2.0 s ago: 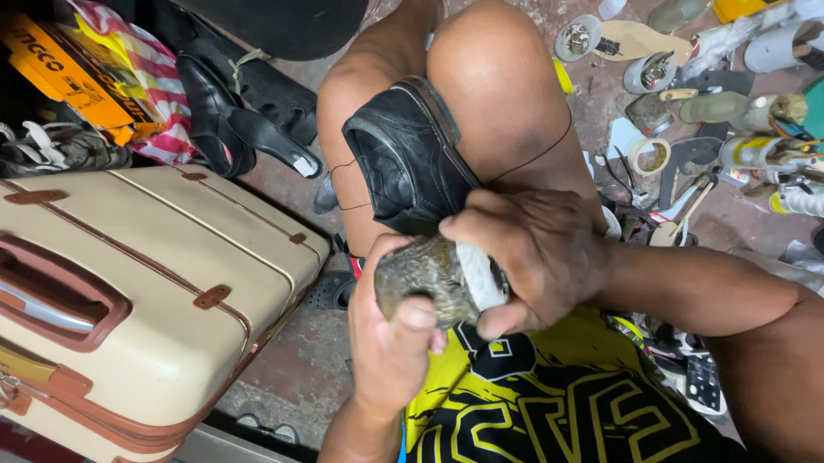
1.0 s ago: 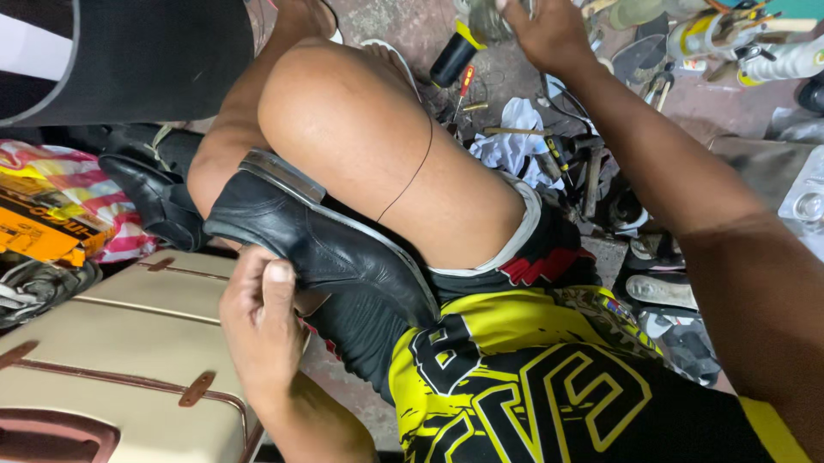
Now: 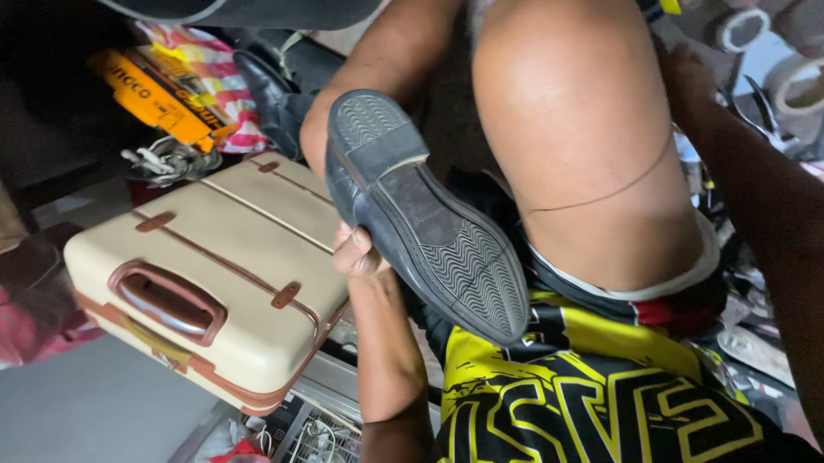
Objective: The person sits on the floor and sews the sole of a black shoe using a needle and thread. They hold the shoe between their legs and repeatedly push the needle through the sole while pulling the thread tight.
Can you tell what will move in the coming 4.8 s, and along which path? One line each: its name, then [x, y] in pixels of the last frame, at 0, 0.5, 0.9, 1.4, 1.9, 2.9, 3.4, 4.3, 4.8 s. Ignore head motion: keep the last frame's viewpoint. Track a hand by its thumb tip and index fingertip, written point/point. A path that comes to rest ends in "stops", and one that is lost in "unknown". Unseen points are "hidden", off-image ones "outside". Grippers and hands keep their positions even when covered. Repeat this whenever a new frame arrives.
black leather dress shoe: [422, 219] [426, 221] [429, 226] [413, 230] [403, 222] [395, 242] [397, 233] [393, 225] [395, 226]
wooden-handled sewing awl: hidden hidden hidden hidden [506, 286] [479, 286] [482, 284] [487, 283] [447, 283]
left hand: [360, 237]/[374, 186] [350, 217]/[390, 155] [378, 247]/[392, 168] [402, 288]/[390, 207] [405, 278]/[393, 201] [426, 308]/[399, 266] [430, 301]/[395, 272] [437, 290]/[398, 259] [436, 291]/[399, 265]
right hand: [650, 78]/[656, 52] [664, 105]/[673, 83] [719, 109]/[703, 95] outside [482, 335]/[471, 271] [490, 294]/[449, 264] [495, 301]/[455, 280] [473, 298]/[453, 261] [495, 301]/[451, 276]

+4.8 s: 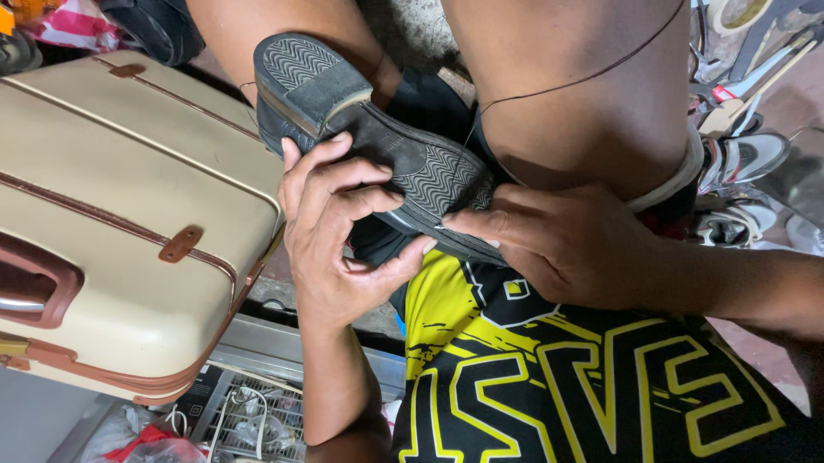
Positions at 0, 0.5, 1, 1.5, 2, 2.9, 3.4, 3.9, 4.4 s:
black leather dress shoe: [380, 152] [385, 140] [378, 117] [381, 127] [376, 133] [386, 119] [388, 118] [391, 118] [390, 125]
wooden-handled sewing awl: [444, 225] [447, 224] [461, 205] [480, 198] [487, 190] hidden hidden hidden [504, 191]
left hand: [432, 235]/[389, 204] [436, 228]/[396, 196] [447, 218]/[419, 172] [322, 204]/[287, 160] [414, 220]/[413, 165] [473, 201]/[454, 170] [475, 201]/[452, 171] [480, 200]/[459, 171] [434, 219]/[435, 175]
right hand: [502, 244]/[451, 216] [522, 260]/[457, 220] [525, 221]/[477, 202] [553, 227]/[491, 189] [548, 205]/[497, 182] [566, 212]/[514, 175] [557, 197]/[516, 171] [549, 199]/[521, 171] [564, 219]/[514, 187]

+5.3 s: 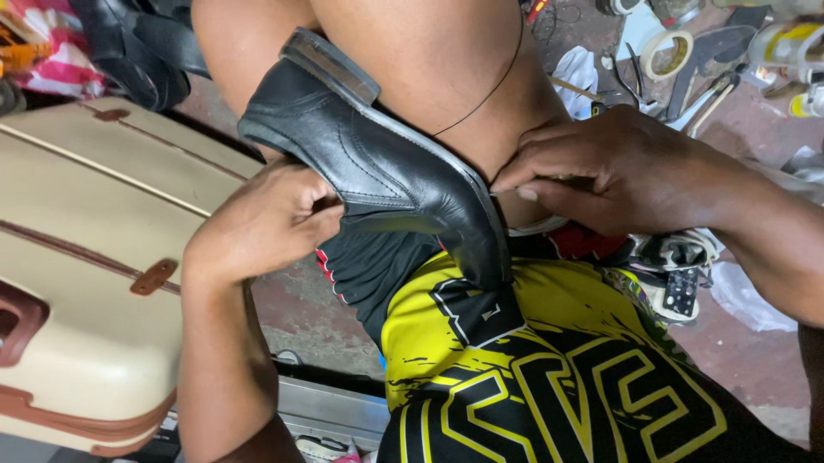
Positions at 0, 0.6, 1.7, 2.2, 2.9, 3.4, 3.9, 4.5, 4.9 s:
black leather dress shoe: [380, 154] [397, 149] [376, 159] [371, 158] [378, 155] [387, 154] [407, 127] [426, 113] [426, 108]
wooden-handled sewing awl: [547, 180] [577, 176] [500, 196] [496, 194] [516, 189] [564, 152] [565, 182] [570, 160] [577, 144]
black sewing thread: [492, 93] [507, 93] [498, 82] [490, 79] [498, 87] [548, 160] [572, 50] [627, 143] [635, 133]
left hand: [335, 219]/[326, 210] [354, 206]/[343, 199] [382, 192]/[393, 169] [391, 192]/[394, 168] [369, 193]/[383, 167] [342, 179]/[350, 170] [567, 194]/[583, 153] [564, 169]/[567, 149] [548, 166]/[551, 145]
right hand: [527, 195]/[499, 189] [548, 199]/[525, 187] [538, 209]/[507, 194] [537, 221]/[507, 185] [524, 214]/[555, 190] [611, 178]/[639, 151] [584, 204]/[619, 170] [626, 176]/[603, 152] [638, 173]/[615, 138]

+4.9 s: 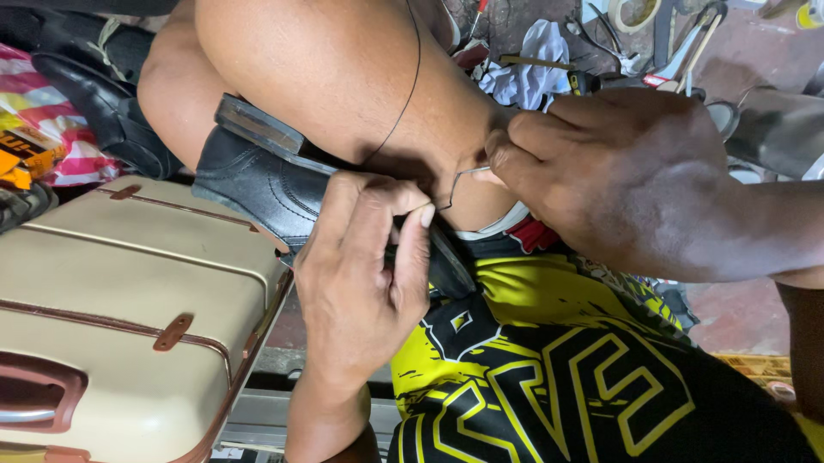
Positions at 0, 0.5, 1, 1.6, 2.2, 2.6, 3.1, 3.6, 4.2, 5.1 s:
black leather dress shoe: [303, 186] [305, 193] [303, 193] [372, 193] [372, 210] [330, 218] [312, 221] [336, 199] [320, 192] [323, 189]
wooden-handled sewing awl: [479, 170] [458, 191] [439, 220] [549, 185] [575, 194] hidden hidden hidden [467, 223] [478, 214]
black sewing thread: [452, 190] [439, 195] [427, 219] [454, 125] [465, 162] [473, 191] [477, 192] [460, 202] stops
left hand: [426, 214]/[418, 196] [430, 214]/[427, 191] [403, 216]/[399, 209] [443, 240]/[441, 217] [508, 268]/[466, 194] [480, 286]/[410, 187] [470, 269]/[381, 164] [292, 255]/[287, 239] [310, 224]/[317, 217] [233, 205]/[226, 205]
right hand: [546, 185]/[513, 156] [518, 200]/[480, 157] [502, 214]/[470, 186] [521, 189]/[501, 162] [526, 224]/[509, 200] [532, 128]/[534, 100] [582, 158]/[548, 101] [496, 205]/[454, 183] [426, 274]/[403, 198] [437, 266]/[422, 196]

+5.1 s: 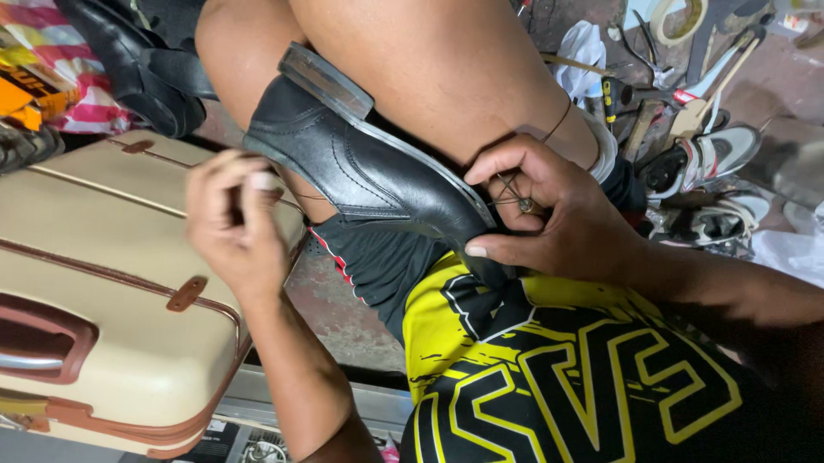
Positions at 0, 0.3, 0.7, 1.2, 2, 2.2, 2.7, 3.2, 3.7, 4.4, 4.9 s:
black leather dress shoe: [371, 161] [373, 155] [372, 163] [368, 157] [373, 167] [363, 180] [369, 177] [370, 181] [375, 169] [360, 228] [358, 229]
wooden-handled sewing awl: [530, 206] [528, 205] [531, 207] [520, 207] [514, 210] [513, 211] [516, 137] [517, 135] [521, 129] [470, 245] [438, 320]
black sewing thread: [506, 190] [500, 189] [494, 197] [490, 200] [478, 222] [487, 222] [532, 106] [540, 108] [540, 90] [533, 129] [533, 129]
left hand: [259, 170]/[252, 168] [313, 194]/[310, 187] [341, 210]/[363, 182] [355, 208]/[351, 175] [345, 201]/[334, 167] [334, 216]/[331, 175] [360, 208]/[358, 178] [360, 228]/[357, 192] [351, 234]/[356, 176] [344, 301]/[317, 216] [358, 313]/[324, 219]
right hand: [477, 257]/[473, 181] [478, 256]/[468, 179] [477, 257]/[469, 185] [472, 252]/[466, 181] [503, 247]/[491, 191] [527, 209]/[535, 206] [501, 166]/[512, 197] [480, 158]/[515, 191] [503, 147]/[508, 182] [599, 219]/[571, 202] [488, 325]/[444, 312]

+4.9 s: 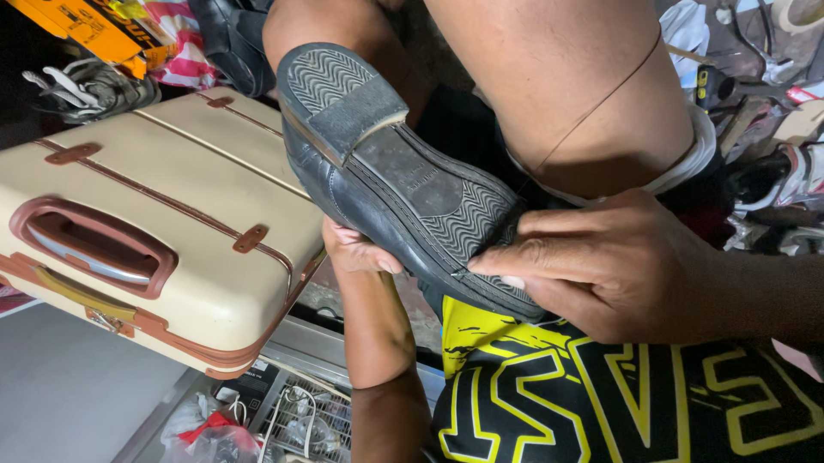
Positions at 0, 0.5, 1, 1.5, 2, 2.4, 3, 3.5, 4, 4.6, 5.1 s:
black leather dress shoe: [399, 183] [381, 146] [381, 142] [382, 146] [382, 149] [385, 180] [370, 154] [370, 140] [370, 142] [371, 136] [366, 135]
wooden-handled sewing awl: [470, 270] [547, 217] [540, 187] [535, 178] [532, 187] [520, 196] [504, 210] [509, 214] [477, 210] [443, 205] [449, 191]
left hand: [389, 266]/[368, 171] [405, 230]/[389, 163] [423, 192]/[405, 156] [426, 182]/[414, 154] [427, 193]/[416, 164] [378, 236]/[353, 165] [360, 205]/[349, 195] [413, 220]/[401, 186] [418, 214]/[411, 195] [422, 202]/[413, 193] [426, 196]/[422, 182]
right hand: [521, 282]/[477, 261] [500, 250]/[480, 196] [502, 189]/[494, 160] [512, 181]/[497, 152] [508, 191]/[497, 169] [509, 232]/[480, 213] [460, 235]/[450, 191] [468, 220]/[457, 194] [510, 213]/[474, 194] [494, 221]/[448, 197] [506, 218]/[459, 190]

